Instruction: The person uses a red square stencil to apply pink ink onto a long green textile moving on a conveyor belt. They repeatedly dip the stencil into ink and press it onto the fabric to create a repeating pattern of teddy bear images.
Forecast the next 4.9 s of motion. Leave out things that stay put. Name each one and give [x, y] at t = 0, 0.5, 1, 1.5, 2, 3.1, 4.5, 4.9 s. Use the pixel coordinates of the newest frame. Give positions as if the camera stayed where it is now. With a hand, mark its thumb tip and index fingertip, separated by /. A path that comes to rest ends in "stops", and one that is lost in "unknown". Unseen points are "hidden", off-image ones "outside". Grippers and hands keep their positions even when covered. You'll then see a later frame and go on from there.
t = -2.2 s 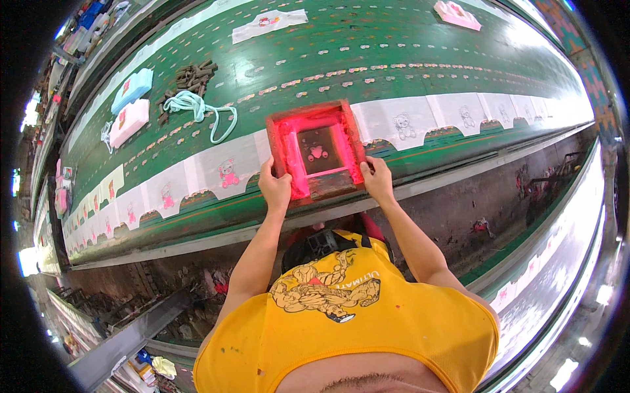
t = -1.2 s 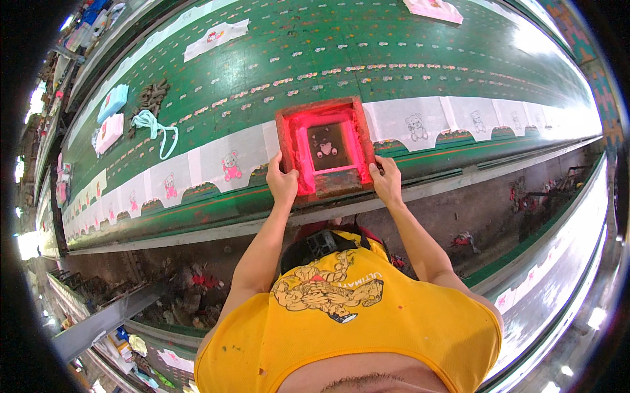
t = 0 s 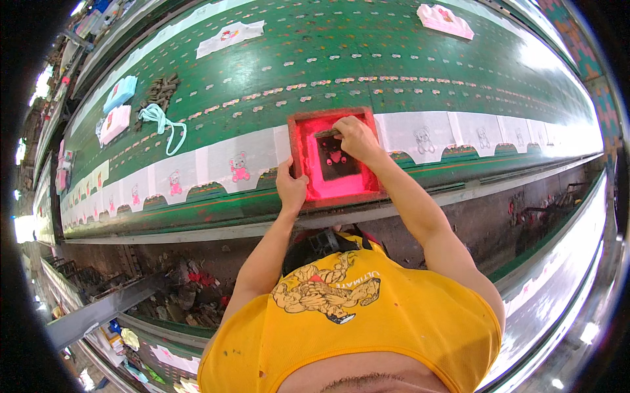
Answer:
red wooden screen-printing frame: [336, 157] [337, 156] [337, 154] [406, 143] [416, 146] [414, 148] [459, 139] [474, 141]
small wooden squeegee: [332, 135] [339, 183] [346, 187] [417, 174] [426, 176] [422, 129] [469, 168] [482, 167]
left hand: [301, 176]/[291, 158] [303, 175]/[292, 157] [303, 174]/[294, 153] [374, 163]/[365, 143] [385, 162]/[376, 143] [386, 164]/[376, 147] [434, 155]/[429, 136] [450, 154]/[443, 138]
right hand: [342, 134]/[337, 130] [353, 187]/[346, 177] [382, 171]/[387, 167] [443, 163]/[444, 159] [450, 165]/[450, 161] [426, 132]/[421, 126] [483, 165]/[486, 154] [495, 164]/[497, 152]

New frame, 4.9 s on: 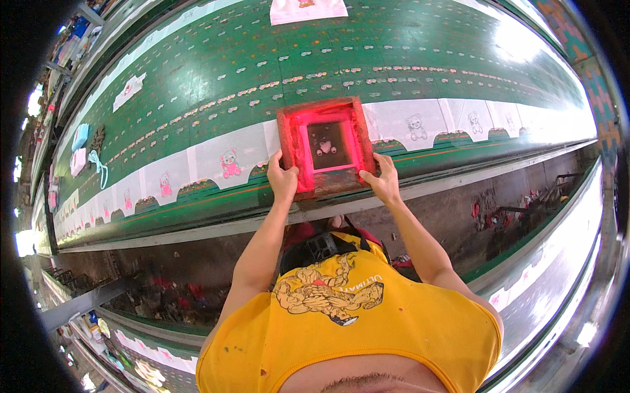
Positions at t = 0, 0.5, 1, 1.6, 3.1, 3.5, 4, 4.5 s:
red wooden screen-printing frame: [326, 146] [324, 147] [325, 149] [326, 150] [325, 146] [325, 145] [394, 131] [407, 132]
small wooden squeegee: [335, 179] [333, 180] [328, 167] [318, 142] [328, 177] [336, 179] [404, 165] [415, 164]
left hand: [292, 168]/[282, 151] [290, 168]/[279, 152] [294, 169]/[281, 154] [294, 170]/[282, 154] [294, 167]/[282, 152] [294, 165]/[283, 148] [361, 153]/[351, 134] [376, 151]/[364, 135]
right hand: [361, 173]/[374, 154] [355, 180]/[363, 161] [339, 166]/[328, 161] [329, 141]/[316, 140] [341, 183]/[334, 174] [369, 158]/[376, 156] [432, 148]/[435, 145] [443, 150]/[444, 145]

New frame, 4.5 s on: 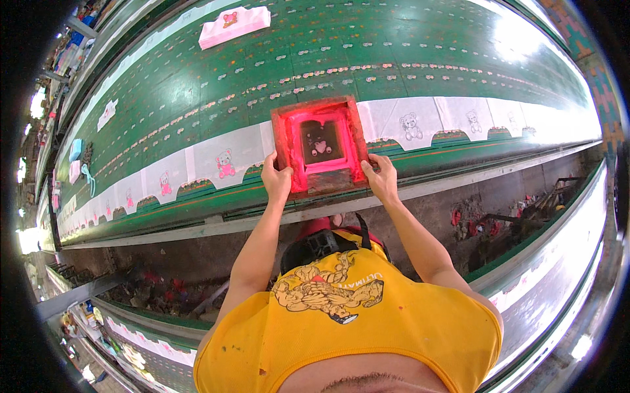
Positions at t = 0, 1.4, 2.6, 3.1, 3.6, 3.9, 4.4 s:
red wooden screen-printing frame: [320, 145] [322, 145] [323, 147] [322, 146] [323, 145] [339, 137] [405, 131]
small wooden squeegee: [328, 180] [330, 179] [322, 152] [326, 173] [332, 178] [349, 174] [412, 164]
left hand: [287, 167]/[276, 151] [291, 167]/[279, 152] [292, 168]/[279, 153] [291, 166]/[280, 151] [289, 165]/[278, 150] [306, 159]/[296, 140] [372, 150]/[361, 132]
right hand: [362, 163]/[370, 157] [348, 162]/[356, 150] [334, 152]/[327, 145] [344, 180]/[335, 169] [358, 166]/[367, 156] [384, 157]/[390, 151] [440, 151]/[443, 146]

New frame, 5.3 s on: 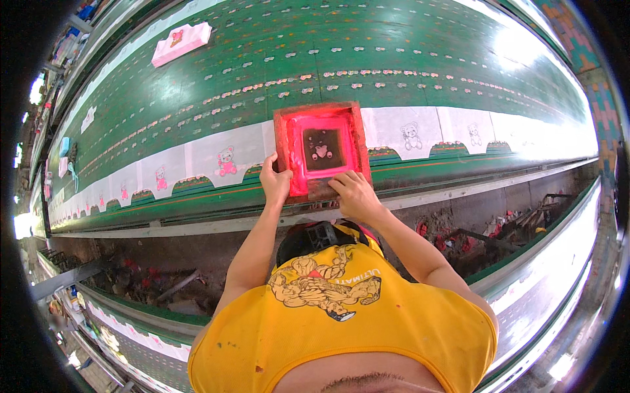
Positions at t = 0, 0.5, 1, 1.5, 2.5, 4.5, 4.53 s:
red wooden screen-printing frame: [322, 150] [322, 151] [324, 151] [324, 149] [400, 140] [401, 145] [401, 145]
small wooden squeegee: [327, 187] [326, 182] [319, 125] [325, 178] [406, 171] [407, 143] [408, 153]
left hand: [286, 170]/[275, 153] [288, 171]/[276, 153] [291, 170]/[279, 154] [291, 169]/[280, 154] [367, 158]/[358, 140] [373, 161]/[361, 146] [373, 162]/[362, 147]
right hand: [339, 193]/[333, 182] [342, 187]/[334, 178] [328, 126]/[324, 119] [341, 188]/[332, 175] [434, 162]/[438, 155] [417, 146]/[413, 139] [420, 155]/[415, 148]

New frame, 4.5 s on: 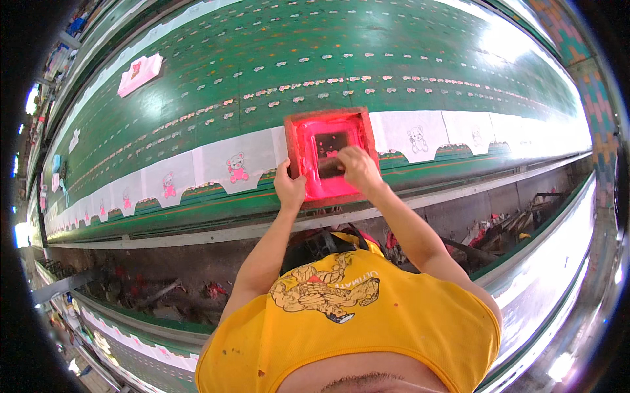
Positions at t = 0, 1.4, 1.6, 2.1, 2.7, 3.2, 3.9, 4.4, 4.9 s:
red wooden screen-printing frame: [332, 155] [409, 142] [410, 142] [407, 142] [406, 143] [408, 142] [418, 138] [463, 137] [466, 138]
small wooden squeegee: [333, 164] [415, 172] [416, 171] [418, 168] [409, 118] [416, 165] [423, 169] [467, 163] [470, 163]
left hand: [300, 175]/[288, 160] [377, 159]/[368, 142] [377, 159]/[367, 142] [380, 157]/[368, 143] [380, 158]/[367, 144] [382, 158]/[369, 144] [390, 156]/[380, 136] [442, 150]/[433, 133] [441, 149]/[431, 134]
right hand: [348, 165]/[340, 158] [441, 160]/[443, 154] [441, 160]/[446, 151] [426, 172]/[423, 163] [414, 121]/[413, 117] [424, 170]/[421, 162] [449, 158]/[450, 152] [486, 153]/[486, 149] [489, 157]/[492, 148]

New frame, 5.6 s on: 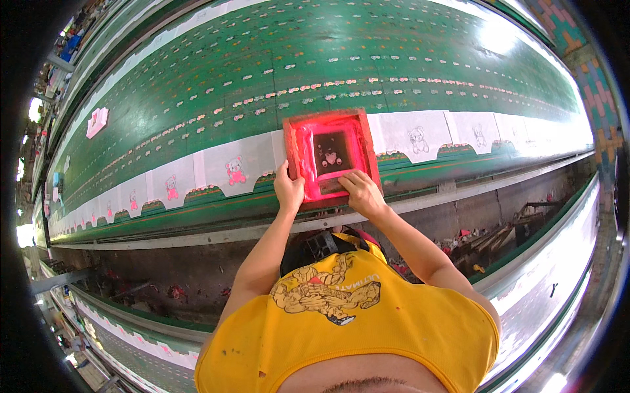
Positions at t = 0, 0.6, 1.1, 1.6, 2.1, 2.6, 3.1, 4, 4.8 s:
red wooden screen-printing frame: [331, 156] [331, 158] [331, 157] [380, 147] [408, 145] [406, 146] [407, 146] [409, 147] [437, 139]
small wooden squeegee: [334, 184] [330, 152] [340, 189] [389, 181] [415, 175] [426, 175] [423, 176] [419, 161] [444, 170]
left hand: [298, 177]/[286, 161] [300, 177]/[287, 161] [299, 175]/[286, 159] [346, 166]/[334, 147] [372, 162]/[361, 142] [378, 161]/[366, 145] [381, 161]/[367, 145] [382, 162]/[370, 146] [412, 154]/[400, 135]
right hand: [351, 189]/[341, 179] [343, 156]/[336, 148] [367, 175]/[375, 166] [423, 162]/[424, 161] [445, 159]/[444, 157] [432, 187]/[435, 168] [436, 177]/[431, 170] [429, 165]/[425, 155] [467, 158]/[467, 152]

